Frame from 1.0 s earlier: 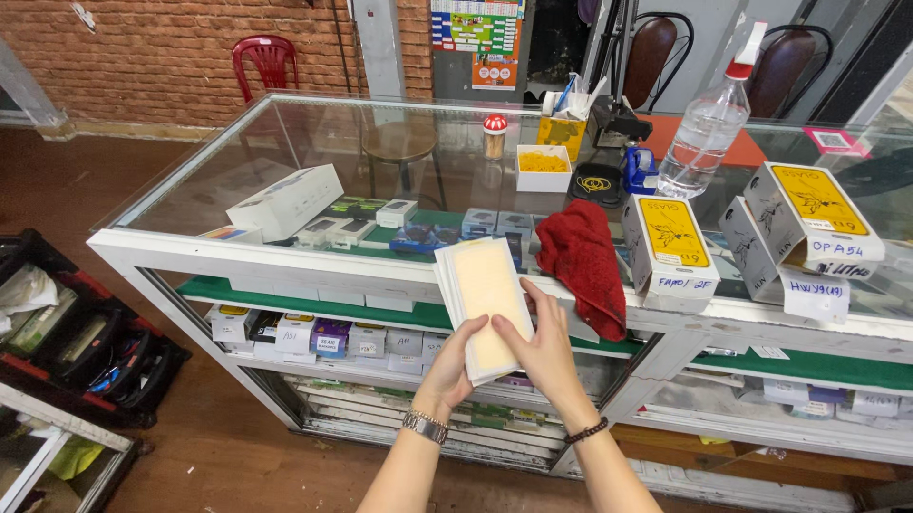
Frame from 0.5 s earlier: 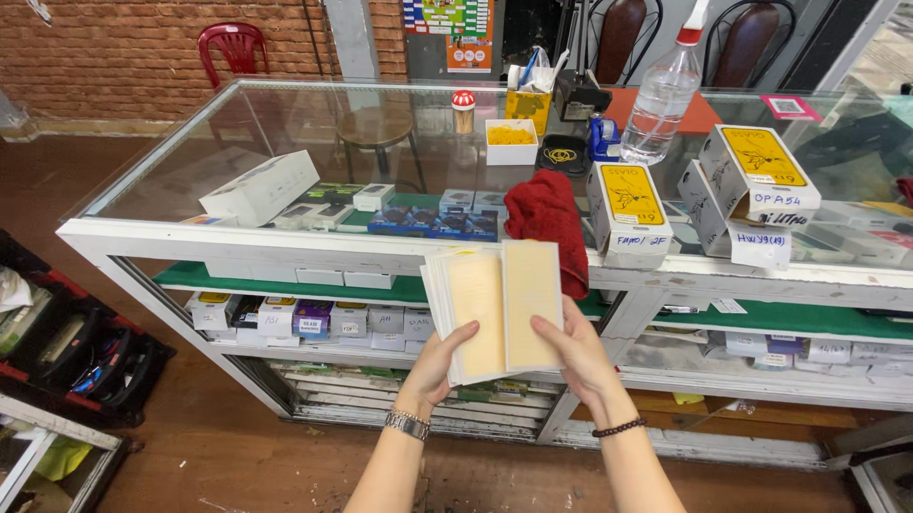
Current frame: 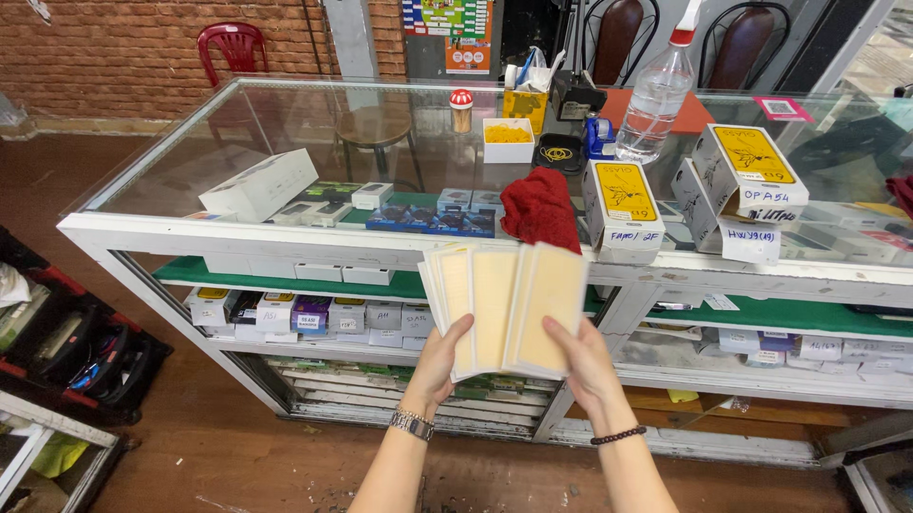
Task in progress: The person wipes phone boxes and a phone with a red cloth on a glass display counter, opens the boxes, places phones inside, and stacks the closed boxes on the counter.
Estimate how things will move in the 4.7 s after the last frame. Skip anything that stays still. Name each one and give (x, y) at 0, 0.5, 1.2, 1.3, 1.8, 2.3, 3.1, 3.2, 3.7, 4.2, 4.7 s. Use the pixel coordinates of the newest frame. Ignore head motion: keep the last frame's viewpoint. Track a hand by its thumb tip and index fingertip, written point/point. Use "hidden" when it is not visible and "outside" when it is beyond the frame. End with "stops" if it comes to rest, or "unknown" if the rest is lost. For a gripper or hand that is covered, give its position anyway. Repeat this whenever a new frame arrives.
stack of cream screen protector packets: (502, 311) (498, 312) (503, 300) (486, 281) (463, 195) (465, 199) (676, 319) (682, 318) (636, 280) (635, 258) hidden
white box with yellow top labeled F11pro/2F: (622, 209) (622, 209) (622, 209) (622, 209) (622, 209) (622, 209) (634, 211) (629, 201) (647, 219) (647, 228) (675, 281)
left hand: (468, 319)/(479, 309) (473, 313)/(482, 304) (456, 290)/(468, 285) (464, 267)/(459, 263) (449, 206)/(446, 184) (460, 205)/(456, 187) (616, 244)/(640, 225) (620, 228)/(630, 216) (628, 218)/(618, 219) (627, 217)/(614, 224) (649, 315)/(649, 267)
right hand: (546, 321)/(544, 306) (535, 323)/(531, 311) (516, 307)/(515, 286) (493, 286)/(502, 264) (465, 215)/(478, 185) (470, 222)/(478, 195) (686, 334)/(695, 322) (690, 334)/(698, 320) (652, 281)/(697, 255) (654, 269)/(676, 251) (707, 296)/(686, 282)

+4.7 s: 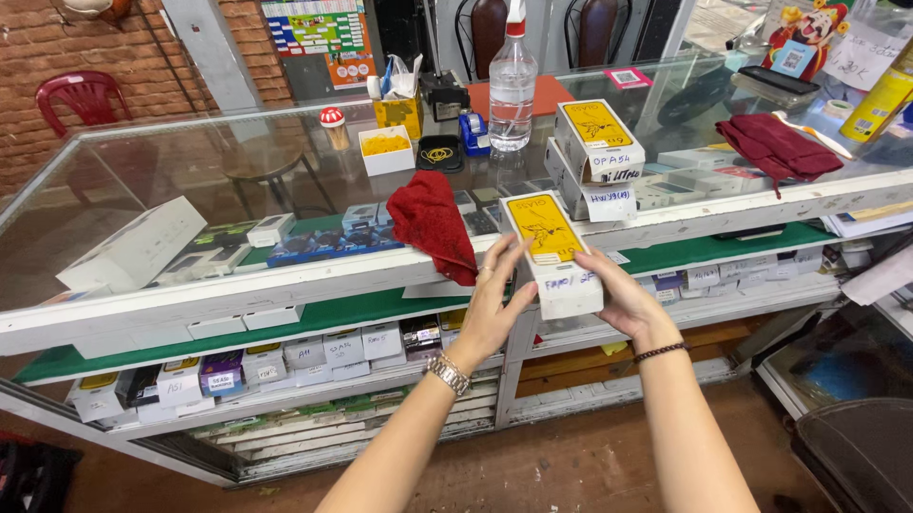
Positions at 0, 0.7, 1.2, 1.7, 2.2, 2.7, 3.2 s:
white box with yellow top labeled F11pro/2F: (551, 249) (497, 361) (464, 339) (456, 333) hidden hidden hidden
red cloth: (432, 222) (432, 222) (432, 222) (432, 222) (417, 207) (603, 311) (628, 302)
left hand: (534, 286)/(525, 242) (470, 366)/(463, 354) (430, 358)/(430, 329) (434, 349)/(436, 333) (444, 277)/(452, 276) (540, 200)/(536, 205) (564, 157)/(558, 177)
right hand: (583, 256)/(569, 246) (518, 359)/(508, 357) (472, 315)/(478, 314) (453, 339)/(452, 342) (411, 244)/(423, 214) (610, 279)/(607, 267) (635, 271)/(626, 260)

